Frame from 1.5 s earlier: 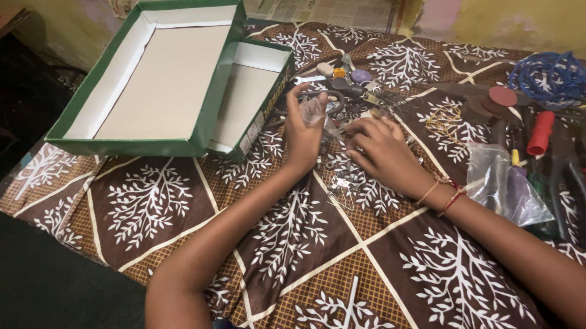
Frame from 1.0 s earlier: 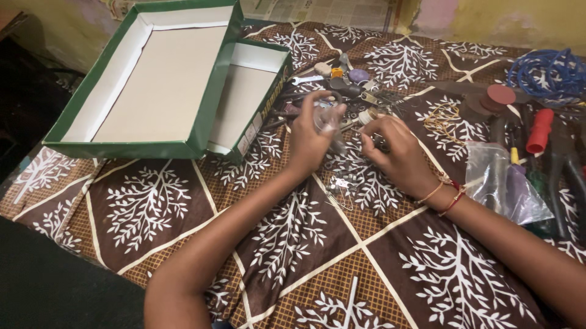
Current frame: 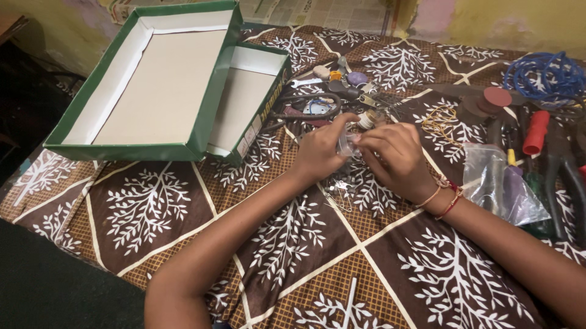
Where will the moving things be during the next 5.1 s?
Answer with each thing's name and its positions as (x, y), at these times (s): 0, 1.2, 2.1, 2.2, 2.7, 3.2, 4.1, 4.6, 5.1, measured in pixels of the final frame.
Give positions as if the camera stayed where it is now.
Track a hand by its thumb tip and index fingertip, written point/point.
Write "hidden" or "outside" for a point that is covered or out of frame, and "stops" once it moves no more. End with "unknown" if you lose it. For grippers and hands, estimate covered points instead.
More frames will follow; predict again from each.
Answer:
small clear plastic bag: (348, 143) (348, 144) (299, 114) (305, 115) (284, 114) (284, 100) (295, 108) (296, 111) (312, 118)
left hand: (355, 147)/(356, 117) (351, 146)/(351, 111) (300, 97)/(301, 99) (309, 104)/(308, 100) (282, 95)/(284, 97) (288, 83)/(288, 92) (308, 94)/(299, 101) (311, 97)/(302, 104) (322, 115)/(317, 107)
right hand: (360, 151)/(361, 143) (351, 167)/(350, 151) (341, 162)/(334, 130) (339, 166)/(333, 137) (342, 165)/(328, 148) (337, 156)/(315, 136) (343, 155)/(344, 146) (344, 160)/(341, 148) (365, 113)/(372, 112)

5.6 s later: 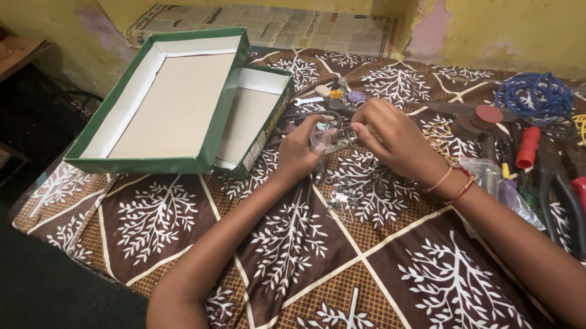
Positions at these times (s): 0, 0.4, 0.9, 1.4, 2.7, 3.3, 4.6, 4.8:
small clear plastic bag: (322, 139) (322, 140) (326, 143) (324, 146) (302, 127) (323, 140) (331, 150) (332, 153)
left hand: (332, 137)/(326, 122) (334, 138)/(327, 122) (340, 144)/(331, 126) (335, 153)/(331, 124) (312, 116)/(305, 116) (334, 138)/(328, 124) (343, 154)/(337, 129) (343, 161)/(339, 133)
right hand: (353, 130)/(361, 126) (349, 134)/(354, 125) (351, 135)/(351, 127) (335, 163)/(337, 151) (339, 163)/(342, 149) (349, 147)/(353, 144) (335, 163)/(339, 153) (334, 164)/(340, 157)

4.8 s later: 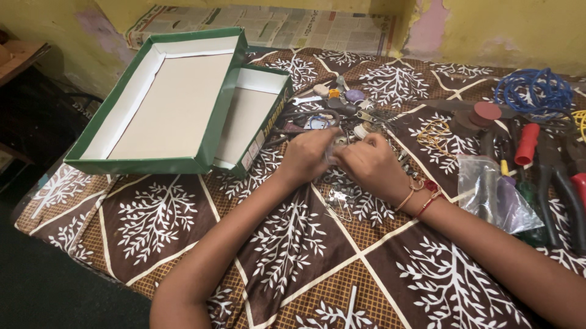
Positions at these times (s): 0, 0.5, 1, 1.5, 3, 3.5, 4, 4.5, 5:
small clear plastic bag: (331, 152) (331, 153) (287, 123) (280, 119) (278, 120) (291, 126) (293, 129) (313, 139) (308, 128)
left hand: (342, 160)/(338, 132) (344, 153)/(337, 131) (289, 109)/(289, 111) (284, 107)/(285, 115) (283, 104)/(283, 112) (298, 115)/(293, 119) (301, 115)/(295, 121) (321, 139)/(315, 126) (312, 132)/(307, 117)
right hand: (333, 163)/(339, 156) (339, 168)/(336, 163) (340, 177)/(314, 164) (345, 169)/(328, 163) (331, 161)/(317, 142) (345, 163)/(348, 155) (351, 167)/(341, 152) (324, 141)/(319, 132) (314, 119)/(311, 112)

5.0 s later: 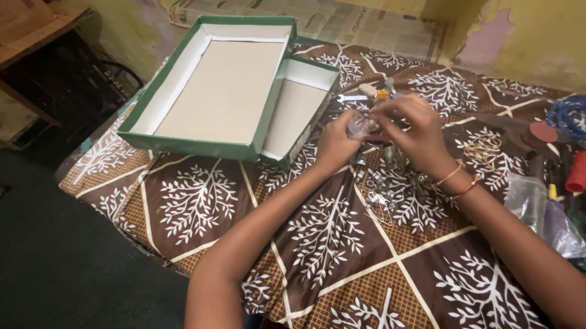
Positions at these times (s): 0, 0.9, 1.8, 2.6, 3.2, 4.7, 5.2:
small clear plastic bag: (361, 128) (344, 123) (342, 124) (364, 135) (360, 139) (344, 127) (343, 127)
left hand: (364, 132)/(361, 116) (353, 112)/(346, 116) (348, 109)/(344, 121) (374, 131)/(369, 125) (370, 142)/(366, 129) (354, 115)/(347, 120) (355, 113)/(347, 121)
right hand: (377, 121)/(376, 114) (395, 147)/(391, 140) (384, 154)/(390, 150) (388, 133)/(384, 125) (375, 136)/(357, 111) (380, 151)/(387, 145) (385, 150)/(392, 144)

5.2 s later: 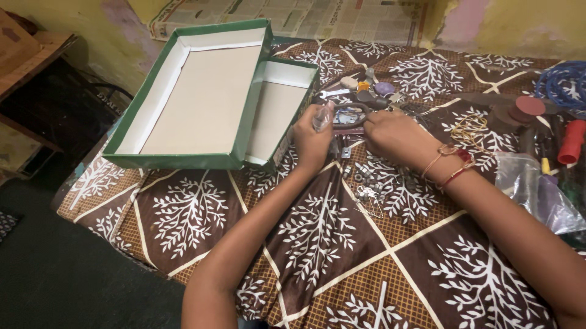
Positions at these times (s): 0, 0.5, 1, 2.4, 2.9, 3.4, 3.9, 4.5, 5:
small clear plastic bag: (323, 122) (331, 123) (340, 128) (340, 126) (326, 122) (326, 121) (327, 121) (332, 122) (337, 124)
left hand: (333, 108)/(327, 117) (341, 114)/(335, 115) (354, 120)/(345, 119) (350, 125)/(345, 116) (338, 105)/(333, 116) (339, 106)/(333, 117) (340, 106)/(333, 116) (345, 111)/(338, 121) (349, 123)/(344, 118)
right hand: (368, 141)/(374, 134) (373, 129)/(376, 125) (365, 118)/(359, 110) (350, 129)/(343, 127) (359, 145)/(361, 132) (353, 140)/(362, 133) (355, 142)/(358, 134) (362, 119)/(363, 115) (351, 125)/(350, 117)

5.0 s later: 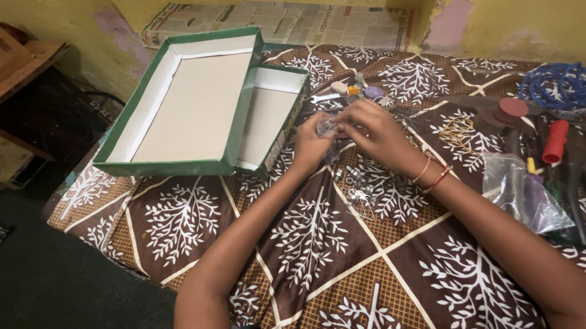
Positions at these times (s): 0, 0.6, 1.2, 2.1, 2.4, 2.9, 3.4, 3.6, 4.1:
small clear plastic bag: (328, 130) (329, 131) (314, 127) (307, 125) stops
dark looped metal tool: (338, 118) (338, 118) (338, 118) (332, 117) (335, 108) (343, 104) stops
flat maroon strip: (343, 134) (343, 134) (343, 134) (332, 129) (334, 118) (344, 112) (344, 119) (346, 122) (352, 129)
left hand: (340, 129)/(334, 123) (340, 128)/(338, 122) (324, 111)/(322, 122) (315, 109)/(312, 122) (316, 110)/(313, 126) stops
right hand: (340, 130)/(340, 123) (345, 125)/(346, 120) (357, 144)/(355, 136) (356, 133)/(353, 121) (368, 117)/(364, 105) (372, 112)/(373, 100) (369, 118)/(371, 109) (371, 120)/(369, 111) (386, 110)/(373, 97)

